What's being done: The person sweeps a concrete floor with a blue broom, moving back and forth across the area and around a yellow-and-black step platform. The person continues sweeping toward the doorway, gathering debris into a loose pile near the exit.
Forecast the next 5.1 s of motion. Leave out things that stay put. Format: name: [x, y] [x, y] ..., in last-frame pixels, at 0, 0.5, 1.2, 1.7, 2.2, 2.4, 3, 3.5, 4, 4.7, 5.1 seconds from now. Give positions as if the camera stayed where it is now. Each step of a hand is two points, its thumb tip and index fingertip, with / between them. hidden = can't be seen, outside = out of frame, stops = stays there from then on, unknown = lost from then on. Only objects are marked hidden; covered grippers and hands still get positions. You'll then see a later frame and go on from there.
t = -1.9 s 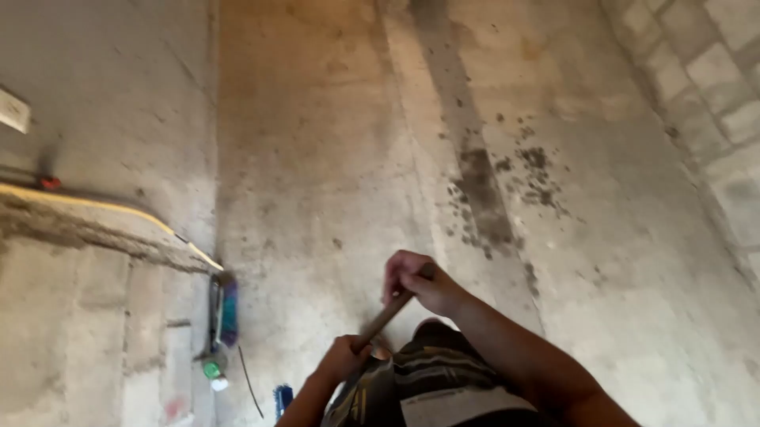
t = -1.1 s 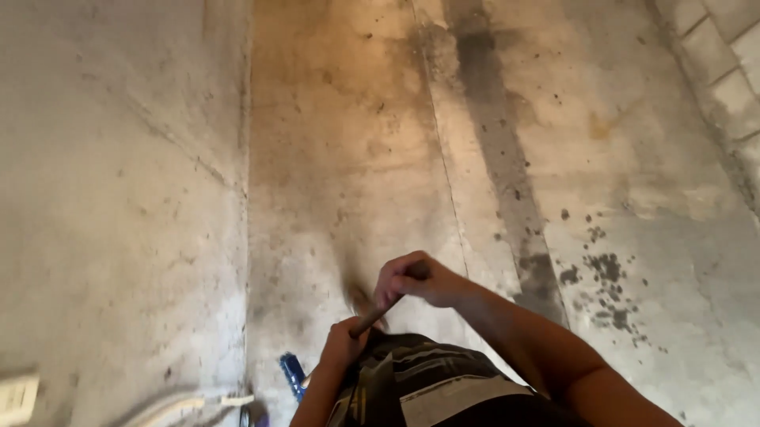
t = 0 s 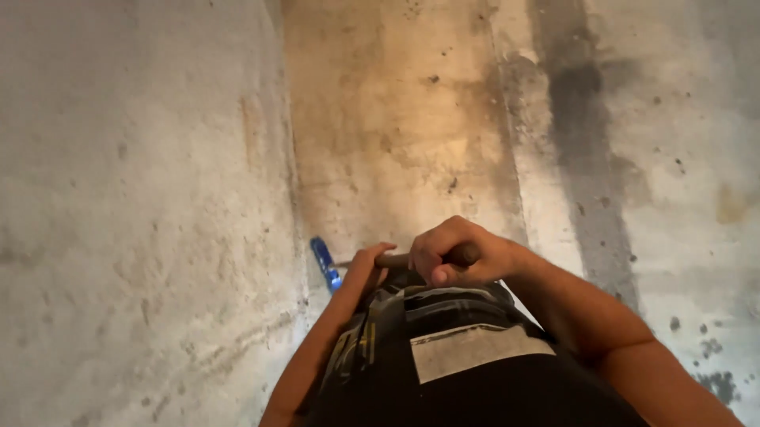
blue broom with wooden handle: [386, 261] [284, 43] outside outside outside outside outside outside outside outside outside
left hand: [389, 264]/[399, 240] [358, 102]/[363, 97] outside outside outside outside outside outside outside outside outside
right hand: [430, 282]/[440, 288] outside outside outside outside outside outside outside outside outside outside

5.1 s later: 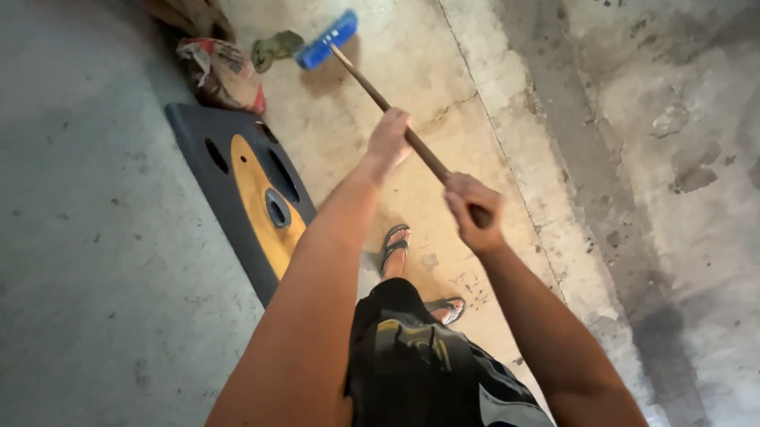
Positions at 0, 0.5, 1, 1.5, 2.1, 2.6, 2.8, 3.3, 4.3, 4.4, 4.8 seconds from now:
blue broom with wooden handle: [379, 101] [443, 200] [430, 81] [489, 216] [525, 145] [580, 251] [605, 189] [570, 313] [520, 321] [544, 373] [495, 370]
left hand: [409, 133]/[410, 131] [492, 240]/[467, 242] [452, 120]/[450, 108] [504, 272]/[500, 268] [513, 198]/[520, 183] [574, 300]/[548, 297] [575, 227]/[572, 222] [542, 350]/[532, 355] [525, 315]/[525, 322] [546, 371]/[545, 370] [512, 334]/[505, 336]
right hand: [449, 194]/[445, 212] [551, 316]/[562, 342] [467, 176]/[468, 190] [603, 359]/[598, 380] [551, 248]/[547, 260] outside [641, 317]/[625, 329] outside outside outside outside

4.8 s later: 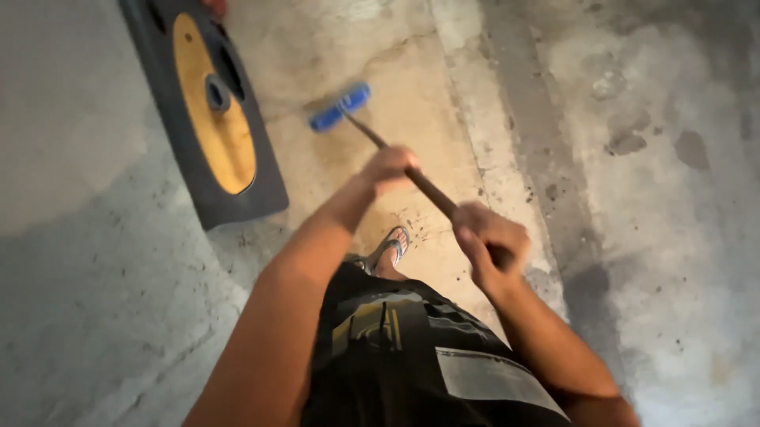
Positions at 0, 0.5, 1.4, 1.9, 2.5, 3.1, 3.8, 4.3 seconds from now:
blue broom with wooden handle: [378, 141] [327, 210] [370, 286] [386, 335] outside outside [327, 423] outside
left hand: [418, 172]/[412, 178] [372, 224]/[374, 232] [395, 302]/[403, 303] [410, 313]/[411, 312] [430, 410]/[425, 415] [382, 399]/[381, 397] [378, 380]/[374, 378] [441, 421]/[438, 423]
right hand: [455, 230]/[465, 257] [376, 309]/[403, 331] outside outside outside outside outside outside

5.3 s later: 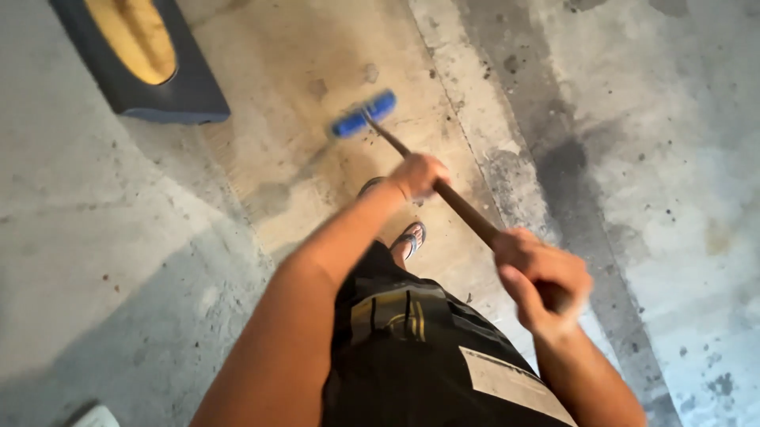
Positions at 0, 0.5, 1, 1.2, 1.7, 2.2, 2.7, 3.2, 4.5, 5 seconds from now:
blue broom with wooden handle: [401, 149] [396, 49] [445, 34] outside [470, 82] [334, 8] [430, 94] [500, 65] [541, 211] [577, 202]
left hand: [442, 187]/[441, 188] [426, 113]/[432, 112] [473, 132]/[463, 130] [452, 76]/[458, 60] [479, 165]/[471, 167] [366, 81]/[367, 82] [450, 162]/[475, 161] [487, 131]/[493, 132] [489, 263]/[484, 260] [523, 250]/[516, 247]
right hand: [498, 266]/[513, 299] [431, 105]/[447, 133] [505, 92]/[503, 137] [471, 44]/[474, 78] [546, 114]/[552, 156] [405, 55]/[426, 86] [521, 145]/[547, 174] [532, 167]/[529, 191] [557, 301]/[541, 327] [587, 299]/[564, 314]

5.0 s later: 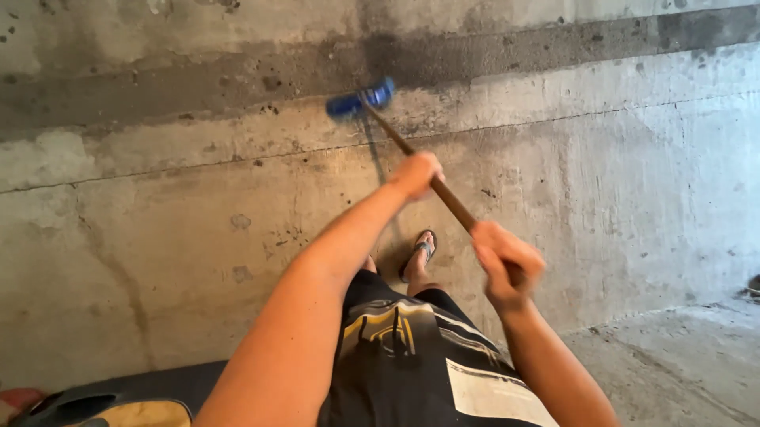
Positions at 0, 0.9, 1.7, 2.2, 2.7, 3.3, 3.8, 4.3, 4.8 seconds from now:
blue broom with wooden handle: [405, 147] [358, 230] [504, 203] [414, 318] [499, 300] [402, 406] [478, 417] [437, 402] [546, 363]
left hand: [443, 180]/[437, 185] [418, 239]/[402, 249] [532, 186]/[534, 179] [424, 293]/[421, 271] [523, 251]/[529, 247] [410, 345]/[409, 334] [491, 334]/[491, 338] [439, 337]/[432, 337] [517, 291]/[523, 294]
right hand: [481, 247]/[490, 267] [487, 330]/[508, 333] [677, 274]/[706, 265] [580, 339]/[591, 320] [684, 377]/[703, 367] outside outside [574, 417]/[585, 398] [683, 346]/[687, 313]

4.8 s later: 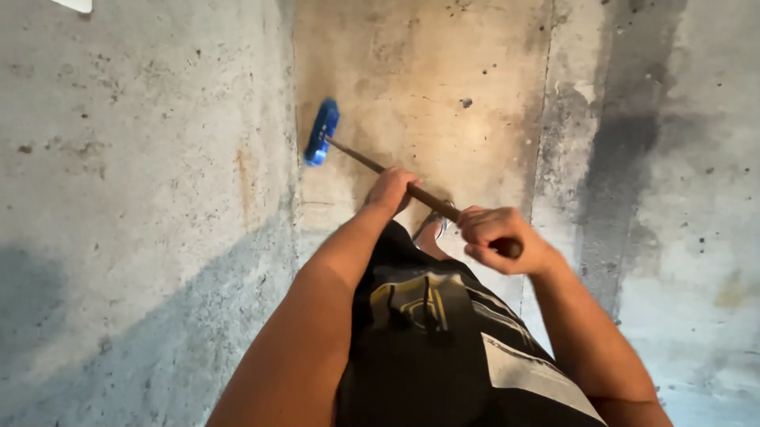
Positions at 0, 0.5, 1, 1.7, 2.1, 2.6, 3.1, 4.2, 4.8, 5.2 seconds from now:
blue broom with wooden handle: [374, 166] [394, 158] [406, 192] [451, 154] [552, 282] [591, 189] [624, 331] [710, 355] [619, 414] outside
left hand: [419, 184]/[413, 190] [443, 185]/[443, 189] [444, 228]/[449, 233] [455, 177]/[457, 181] [549, 316]/[534, 312] [542, 215]/[558, 202] [574, 359]/[573, 352] [622, 353]/[624, 349] [547, 393]/[543, 383] [496, 388]/[498, 389]
right hand: [460, 247]/[493, 261] [479, 300]/[496, 322] [463, 333]/[478, 358] [484, 292]/[491, 310] outside [610, 325]/[605, 345] outside outside outside outside

